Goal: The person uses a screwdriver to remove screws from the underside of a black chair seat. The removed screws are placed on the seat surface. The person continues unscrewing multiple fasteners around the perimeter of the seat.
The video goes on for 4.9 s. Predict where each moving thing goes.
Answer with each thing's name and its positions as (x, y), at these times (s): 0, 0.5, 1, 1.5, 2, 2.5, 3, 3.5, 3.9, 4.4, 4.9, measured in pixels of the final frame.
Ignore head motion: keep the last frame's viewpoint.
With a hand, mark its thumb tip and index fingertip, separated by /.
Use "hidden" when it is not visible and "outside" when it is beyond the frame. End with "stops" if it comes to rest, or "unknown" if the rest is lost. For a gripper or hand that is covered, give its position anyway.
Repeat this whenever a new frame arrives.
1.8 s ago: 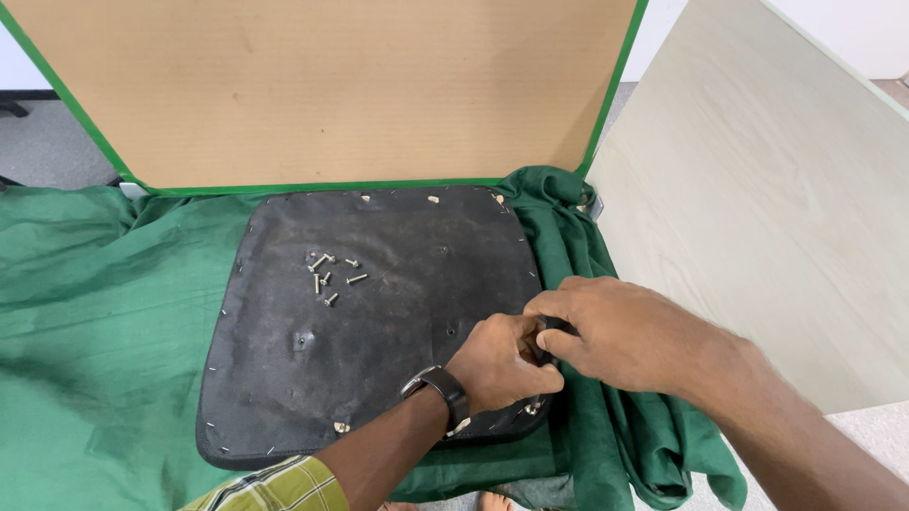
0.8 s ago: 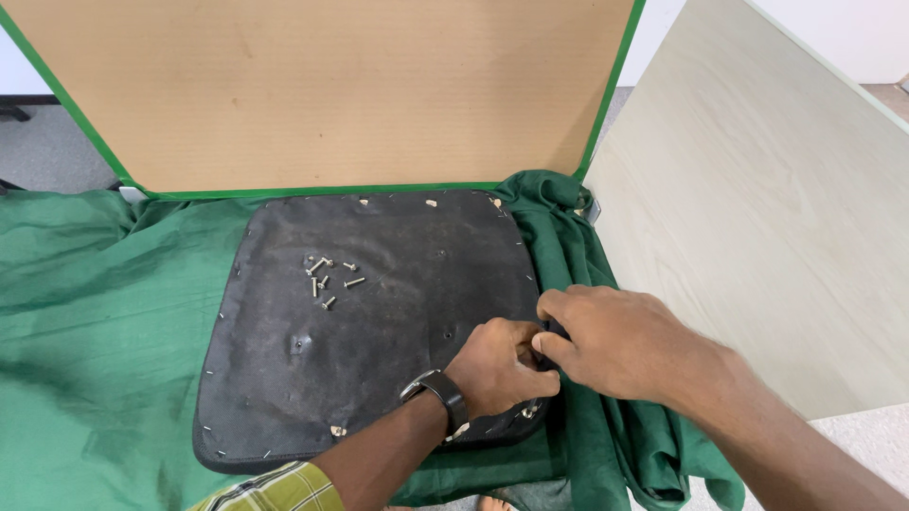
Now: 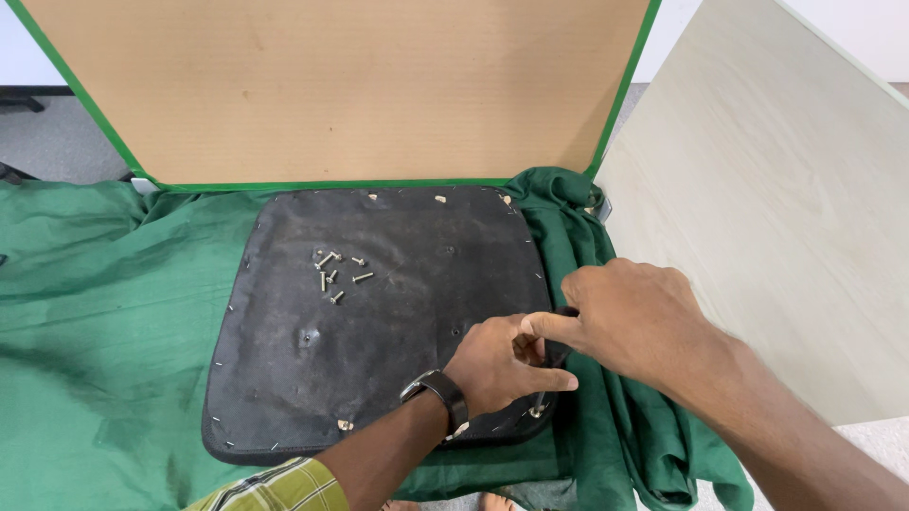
left hand: (567, 389)/(530, 370) (545, 374)/(544, 362) (564, 382)/(530, 366) (572, 391)/(541, 372) (568, 385)/(533, 360) (550, 373)/(545, 354) (570, 394)/(535, 375) (544, 378)/(538, 358) (555, 386)/(534, 357) (546, 379)/(542, 358) (559, 388)/(538, 348)
right hand: (532, 333)/(603, 338) (571, 324)/(544, 301) (522, 322)/(577, 320) (559, 353)/(551, 357) (531, 328)/(572, 319) (554, 348)/(547, 330) (531, 340)/(583, 342) (541, 346)/(533, 335) (531, 331)/(591, 333) (545, 332)/(547, 325) (554, 335)/(568, 315)

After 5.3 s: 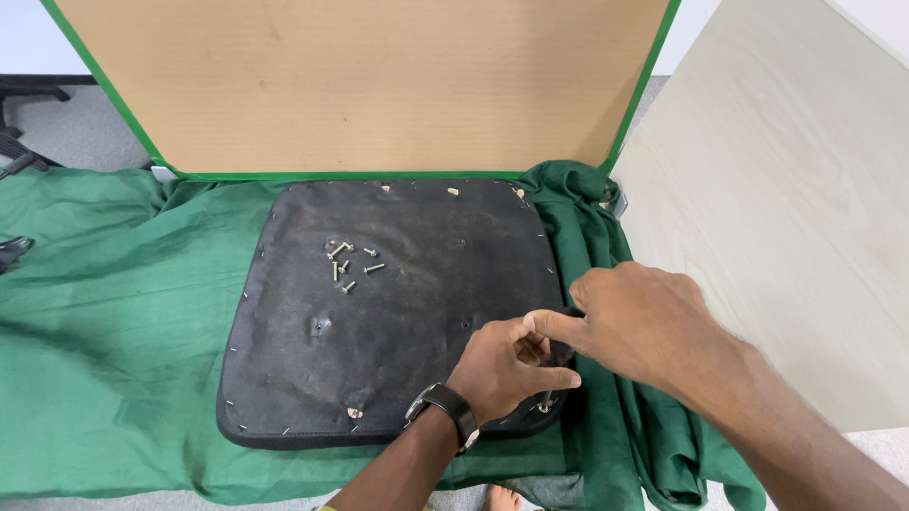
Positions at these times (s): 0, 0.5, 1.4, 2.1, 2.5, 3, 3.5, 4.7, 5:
left hand: (575, 384)/(545, 363) (552, 380)/(551, 368) (565, 378)/(567, 361) (576, 380)/(542, 353) (567, 383)/(553, 361) (563, 386)/(541, 356) (573, 381)/(552, 358) (558, 379)/(551, 374) (582, 381)/(549, 353)
right hand: (538, 328)/(606, 343) (565, 331)/(546, 309) (559, 339)/(556, 317) (546, 332)/(618, 345) (554, 328)/(608, 346) (550, 345)/(560, 311) (535, 332)/(592, 337) (573, 345)/(553, 311) (560, 342)/(596, 336)

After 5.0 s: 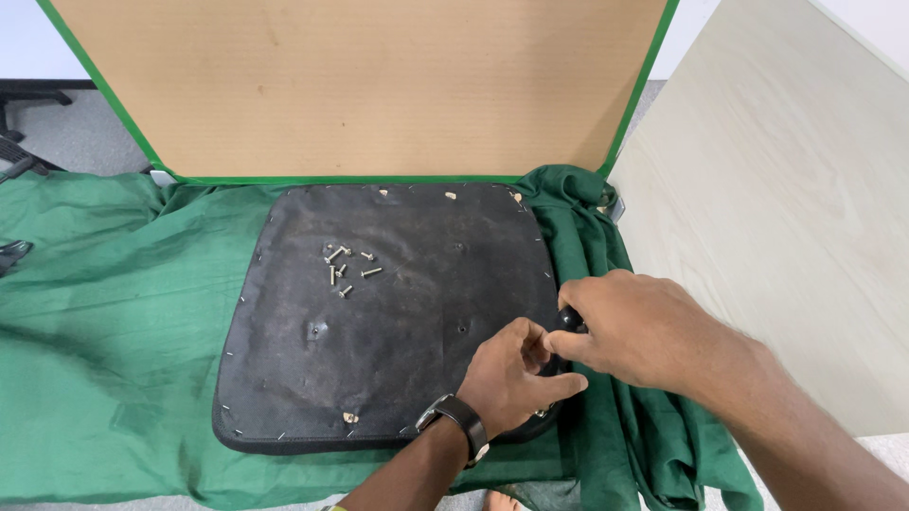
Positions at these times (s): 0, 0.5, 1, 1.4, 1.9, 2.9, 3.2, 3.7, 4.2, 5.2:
left hand: (580, 385)/(547, 357) (572, 383)/(558, 362) (562, 382)/(553, 374) (579, 381)/(542, 356) (561, 386)/(550, 372) (567, 381)/(556, 355) (561, 382)/(565, 375) (569, 377)/(547, 353) (571, 379)/(550, 359) (572, 376)/(535, 358)
right hand: (558, 346)/(594, 340) (550, 327)/(606, 351) (579, 340)/(571, 322) (550, 322)/(602, 337) (546, 352)/(558, 334) (530, 317)/(605, 344) (542, 347)/(537, 295) (532, 325)/(587, 327) (541, 310)/(600, 337) (537, 317)/(592, 338)

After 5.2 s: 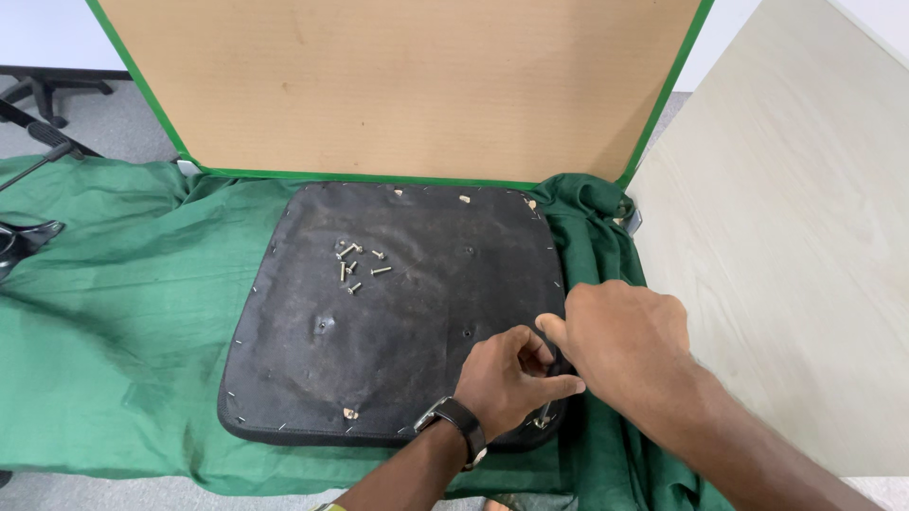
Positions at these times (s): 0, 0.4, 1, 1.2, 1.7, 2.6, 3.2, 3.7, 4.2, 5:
black-handled screwdriver: (558, 362) (565, 368) (554, 369) (555, 370) (561, 369) (557, 365) (559, 372) (568, 357) (561, 368) (579, 363)
left hand: (578, 390)/(541, 369) (579, 392)/(561, 364) (566, 404)/(550, 389) (567, 396)/(557, 375) (581, 392)/(559, 368) (563, 388)/(561, 372) (573, 386)/(562, 373) (567, 395)/(561, 396) (549, 423)/(548, 408) (543, 426)/(534, 425)
right hand: (545, 328)/(601, 353) (555, 326)/(602, 352) (549, 362)/(567, 336) (548, 339)/(593, 341) (560, 332)/(604, 368) (556, 353)/(577, 327) (561, 330)/(598, 364) (568, 369)/(548, 331) (559, 357)/(561, 329) (576, 335)/(611, 333)

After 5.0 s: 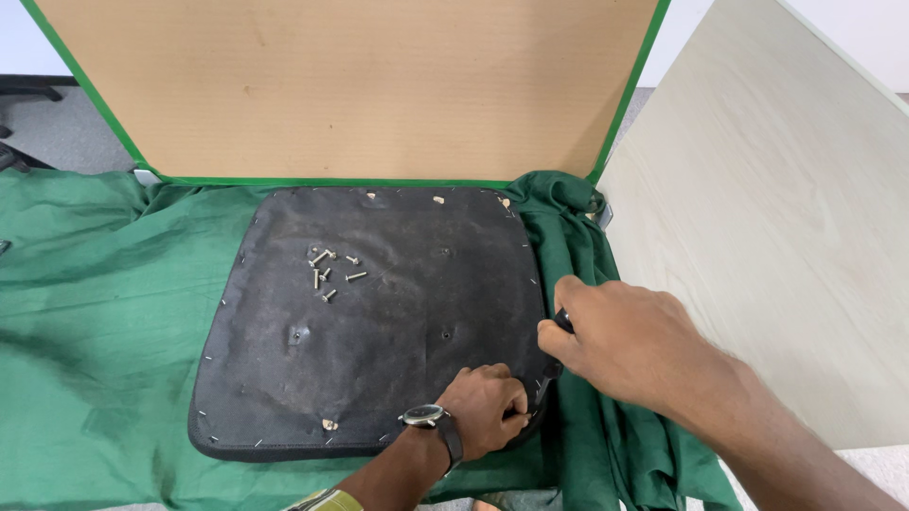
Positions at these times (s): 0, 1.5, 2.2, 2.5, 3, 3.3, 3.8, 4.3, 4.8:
black-handled screwdriver: (552, 358) (557, 353) (556, 369) (546, 372) (547, 378) (549, 382) (551, 381) (552, 373) (550, 382)
right hand: (549, 330)/(583, 326) (558, 332)/(590, 329) (554, 342)/(599, 353) (542, 347)/(586, 353) (542, 349)/(593, 362) (548, 352)/(601, 366) (548, 355)/(594, 363) (586, 382)/(559, 364) (520, 354)/(577, 374)

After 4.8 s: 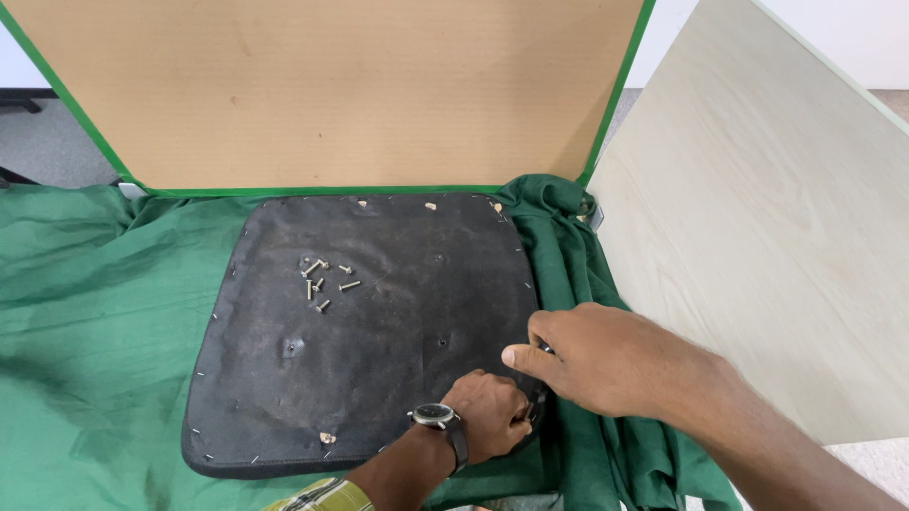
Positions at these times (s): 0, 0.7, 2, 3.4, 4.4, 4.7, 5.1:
black-handled screwdriver: (543, 383) (535, 386) (522, 394) (542, 378) (542, 382) (542, 381) (545, 350)
left hand: (524, 426)/(509, 430) (516, 425)/(522, 423) (514, 436)/(511, 429) (532, 427)/(513, 412) (510, 447)/(502, 432) (510, 443)/(505, 427) (518, 422)/(512, 409)
right hand: (512, 357)/(569, 374) (558, 387)/(544, 378) (505, 374)/(535, 364) (528, 345)/(562, 354) (534, 364)/(540, 345) (535, 365)/(539, 349) (529, 334)/(564, 334)

